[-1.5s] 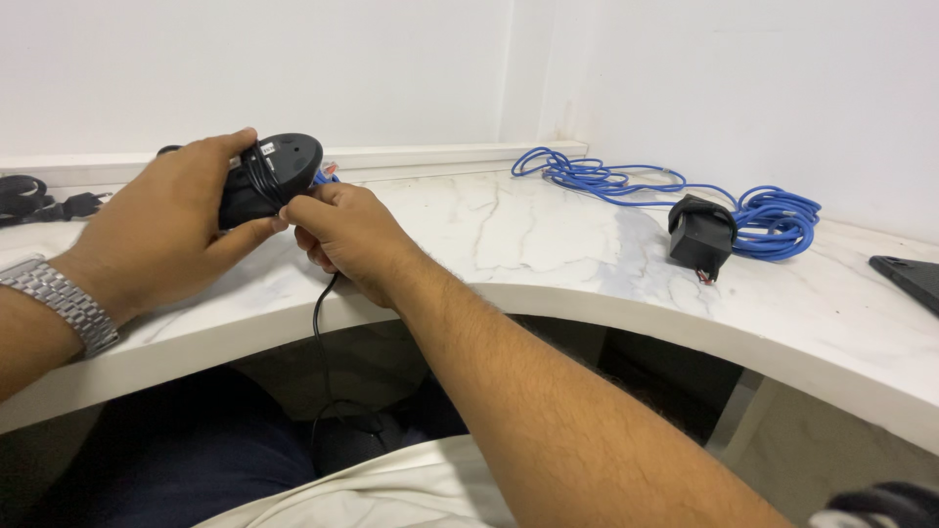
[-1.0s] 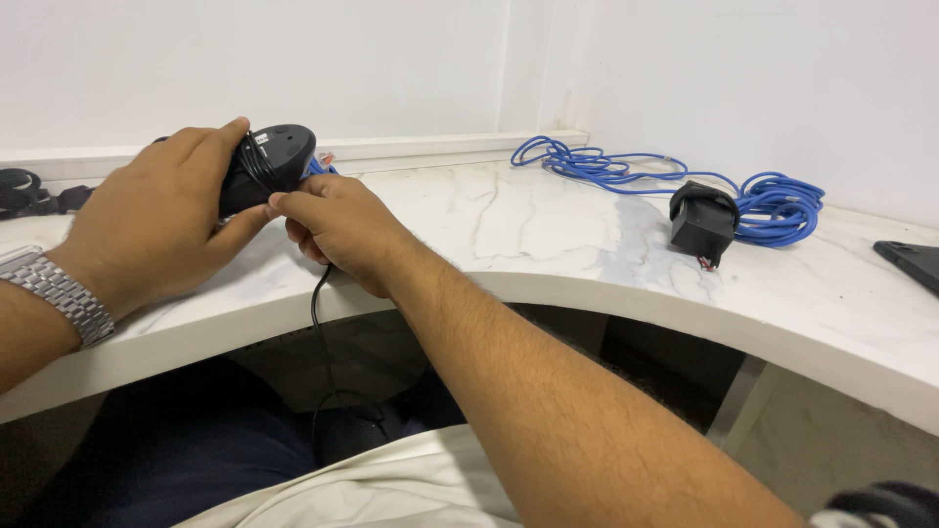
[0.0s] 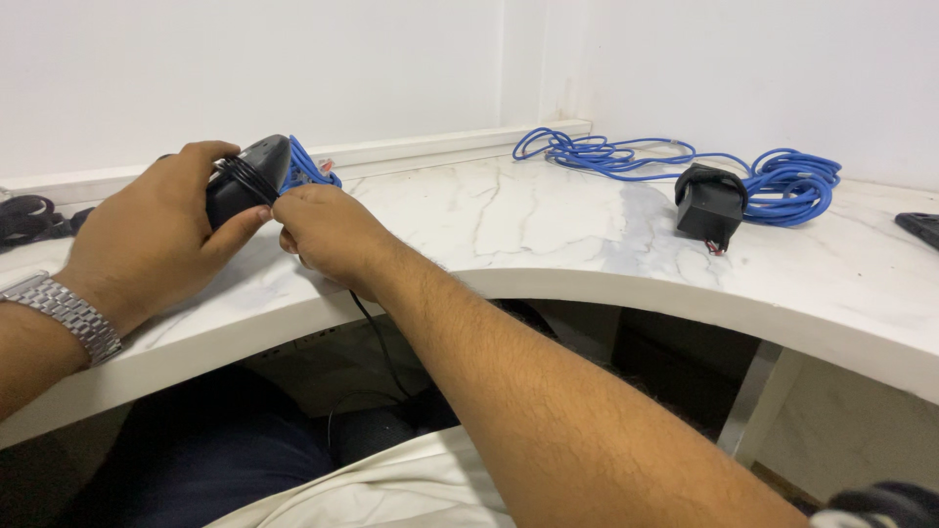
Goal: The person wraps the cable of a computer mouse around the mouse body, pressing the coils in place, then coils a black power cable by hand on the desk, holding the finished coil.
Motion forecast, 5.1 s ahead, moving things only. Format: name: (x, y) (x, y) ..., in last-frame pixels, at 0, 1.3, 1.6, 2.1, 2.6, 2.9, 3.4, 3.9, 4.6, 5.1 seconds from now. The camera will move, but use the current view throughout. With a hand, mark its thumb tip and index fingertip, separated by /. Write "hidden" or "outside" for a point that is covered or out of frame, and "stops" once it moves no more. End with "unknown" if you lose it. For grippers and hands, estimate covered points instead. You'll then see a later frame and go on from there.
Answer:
black wired computer mouse: (248, 176) (273, 183) (255, 193) (197, 182) (261, 170) (247, 183) (158, 132) (202, 180) (233, 207) (201, 172)
left hand: (262, 218)/(218, 155) (291, 190)/(276, 172) (252, 200)/(256, 183) (149, 128)/(232, 185) (268, 218)/(225, 148) (220, 150)/(267, 185) (82, 91)/(188, 136) (145, 158)/(215, 180) (240, 234)/(178, 184) (189, 183)/(184, 211)
right hand: (279, 209)/(278, 239) (281, 182)/(298, 217) (258, 184)/(296, 227) (196, 178)/(231, 227) (241, 165)/(266, 211) (243, 159)/(268, 215) (220, 183)/(219, 223) (241, 219)/(279, 243) (265, 179)/(271, 206) (195, 219)/(239, 263)

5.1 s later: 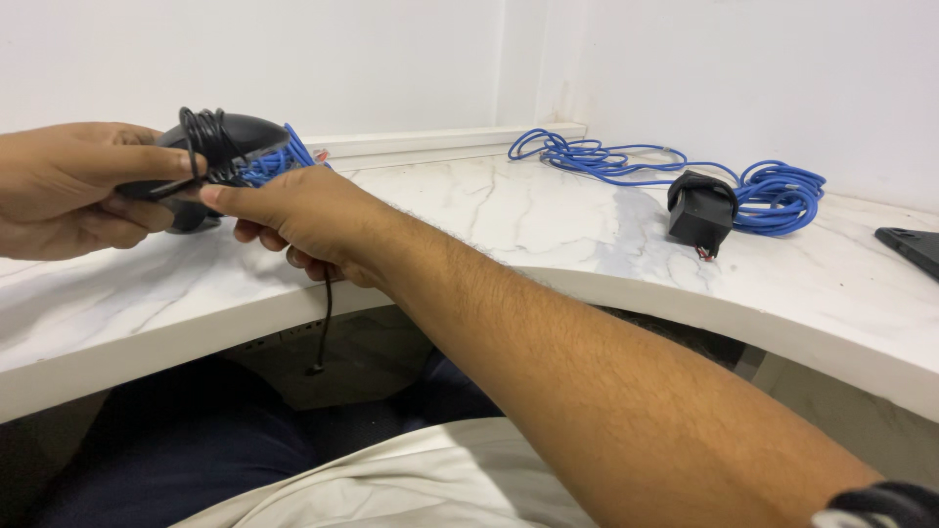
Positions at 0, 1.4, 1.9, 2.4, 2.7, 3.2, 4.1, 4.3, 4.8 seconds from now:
black wired computer mouse: (208, 150) (187, 161) (214, 149) (198, 157) (254, 171) (246, 166) (340, 188) (406, 190) (498, 201)
left hand: (194, 160)/(186, 189) (209, 192)/(138, 144) (214, 167)/(204, 187) (194, 178)/(234, 177) (270, 214)/(251, 149) (284, 205)/(207, 138) (337, 250)/(297, 168) (344, 270)/(315, 219) (343, 266)/(318, 248)
right hand: (204, 195)/(245, 244) (222, 178)/(225, 177) (200, 170)/(230, 200) (248, 188)/(248, 181) (327, 168)/(300, 172) (276, 120)/(259, 170) (347, 134)/(347, 172) (414, 141)/(420, 178) (497, 160)/(519, 196)

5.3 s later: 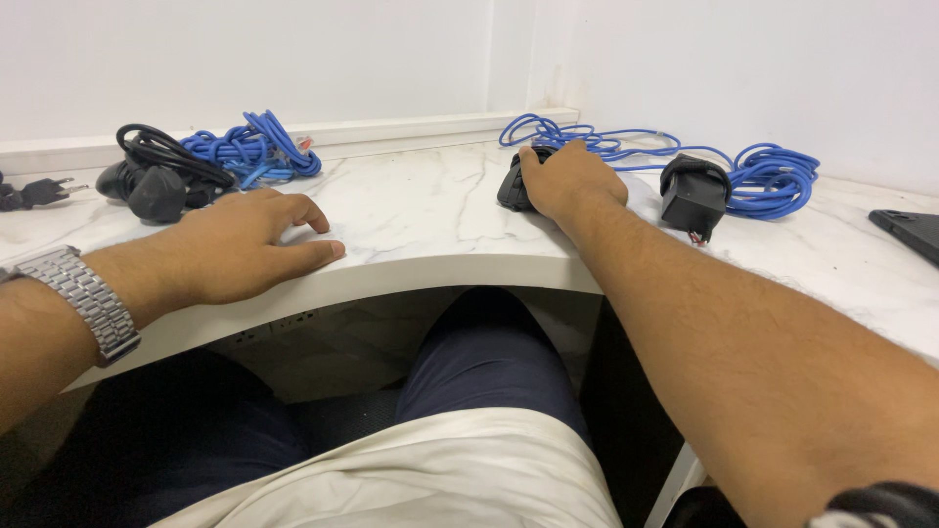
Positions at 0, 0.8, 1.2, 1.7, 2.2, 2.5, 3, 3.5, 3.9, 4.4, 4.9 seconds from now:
black wired computer mouse: (522, 180) (547, 182) stops
black power cable with three-pin plug: (166, 170) (166, 170) (166, 170) (166, 170) (176, 165) (194, 147) (133, 66) (362, 153) (368, 170) (332, 190) (328, 189)
left hand: (338, 250)/(315, 233) (337, 250)/(314, 231) (241, 224)/(206, 179) (136, 229)/(83, 185) (161, 227)/(118, 175) (174, 192)/(125, 131) (164, 144)/(105, 69) (235, 210)/(265, 166) (254, 203)/(239, 149) (294, 192)/(272, 189) (304, 184)/(291, 186)
right hand: (525, 154)/(569, 170) (463, 157)/(483, 128) (333, 215)/(349, 192) (329, 225)/(346, 197) (327, 226)/(346, 202) (329, 222)/(348, 198) (321, 203)/(346, 173) (332, 126)/(355, 143) (392, 125)/(341, 154) (329, 137)/(316, 160) (355, 123)/(346, 142)

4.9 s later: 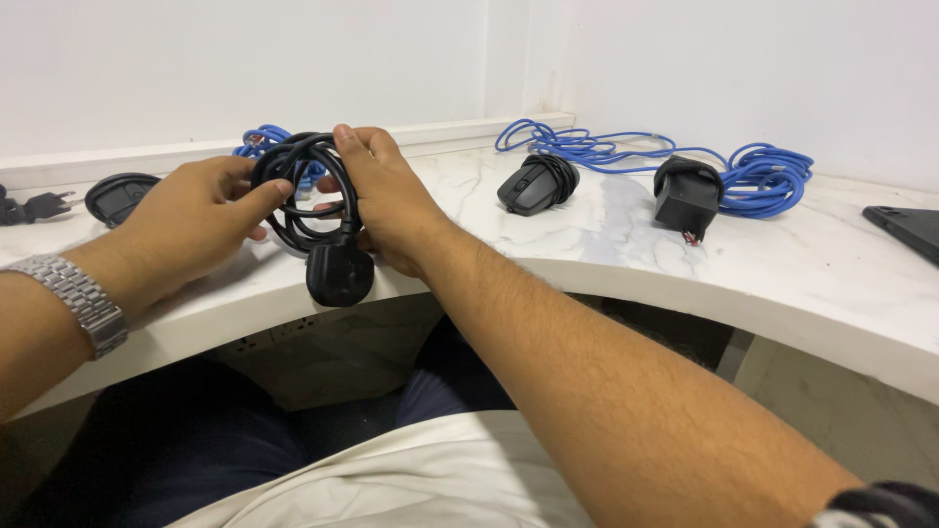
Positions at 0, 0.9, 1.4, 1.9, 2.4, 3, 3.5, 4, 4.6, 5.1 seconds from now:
black power cable with three-pin plug: (310, 198) (288, 216) (285, 221) (270, 213) (271, 212) (255, 195) (253, 183) (272, 194) (298, 197) (292, 184)
left hand: (293, 191)/(280, 193) (270, 200)/(269, 174) (266, 202)/(251, 178) (256, 188)/(255, 198) (245, 180)/(254, 191) (216, 158)/(231, 171) (121, 115)/(215, 157) (241, 163)/(273, 187) (276, 204)/(288, 188) (234, 148)/(244, 180)
right hand: (343, 129)/(335, 148) (329, 177)/(309, 172) (300, 195)/(305, 180) (309, 186)/(309, 183) (307, 183)/(301, 185) (360, 150)/(352, 170) (320, 160)/(362, 176) (285, 160)/(299, 170) (333, 149)/(332, 166) (358, 86)/(346, 118)

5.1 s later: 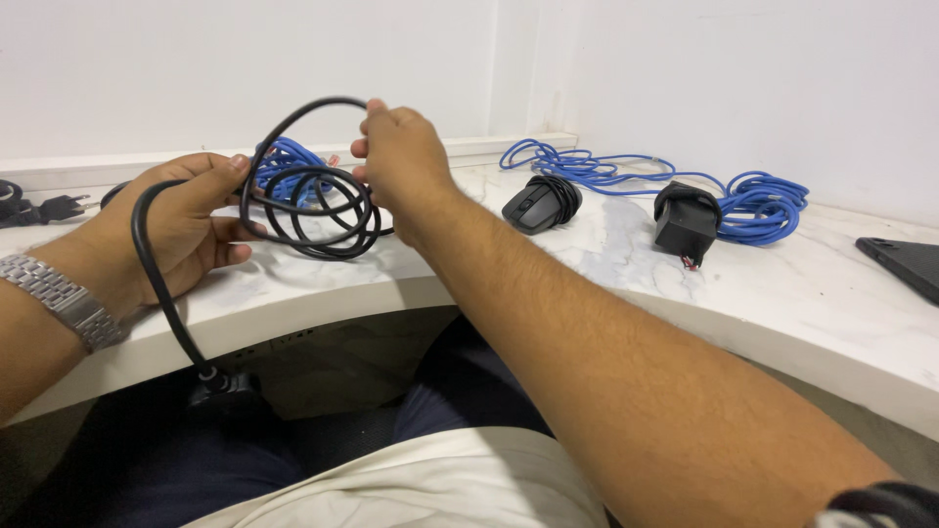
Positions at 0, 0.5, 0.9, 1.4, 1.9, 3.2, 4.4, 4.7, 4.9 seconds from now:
black power cable with three-pin plug: (311, 198) (325, 206) (284, 222) (220, 268) (215, 282) (291, 238) (273, 201) (286, 199) (277, 210)
left hand: (248, 158)/(256, 190) (247, 218)/(284, 210) (228, 87)/(239, 120) (85, 152)/(81, 167) (161, 166)/(133, 144) (231, 88)/(237, 134) (260, 73)/(269, 152) (293, 48)/(320, 182) (308, 91)/(310, 206)
right hand: (370, 103)/(356, 132) (378, 51)/(360, 83) (316, 65)/(316, 105) (366, 264)/(426, 242) (338, 133)/(377, 164) (319, 249)/(355, 239) (308, 115)/(326, 161) (338, 74)/(340, 176) (330, 69)/(328, 164)

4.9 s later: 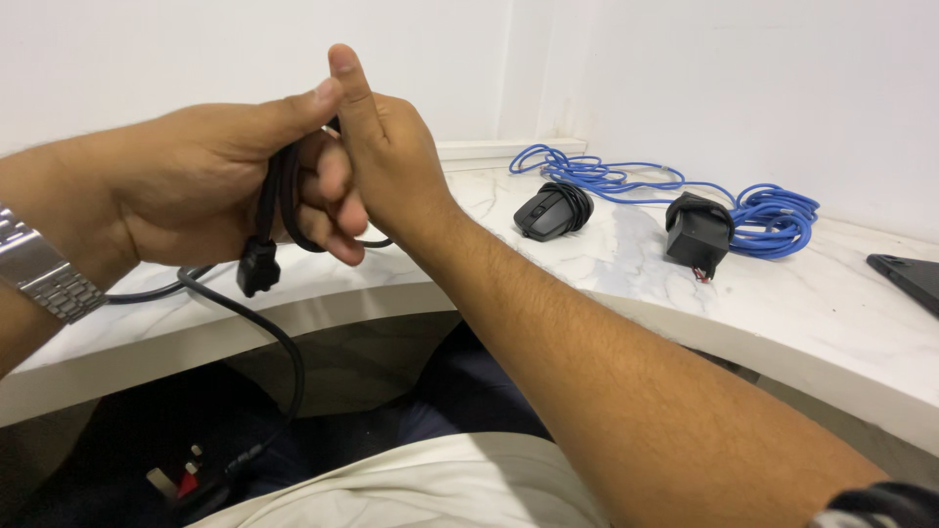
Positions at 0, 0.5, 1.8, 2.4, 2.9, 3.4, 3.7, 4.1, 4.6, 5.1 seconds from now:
black power cable with three-pin plug: (286, 198) (238, 85) (276, 171) (248, 144) (280, 193) (240, 184) (247, 208) (256, 131) (218, 85) (213, 146)
left hand: (321, 77)/(320, 195) outside/(164, 23) (310, 188)/(287, 231) (265, 132)/(241, 175) (294, 212)/(236, 250) (210, 69)/(207, 153) (268, 107)/(258, 190) outside/(215, 116) (259, 36)/(314, 19) (252, 197)/(256, 110)
right hand: (344, 54)/(339, 153) (348, 132)/(331, 140) (316, 107)/(308, 103) (373, 129)/(349, 52) (382, 146)/(363, 162) (295, 119)/(262, 143) (312, 106)/(269, 159) (325, 98)/(274, 116) (291, 115)/(262, 134) (291, 248)/(293, 245)

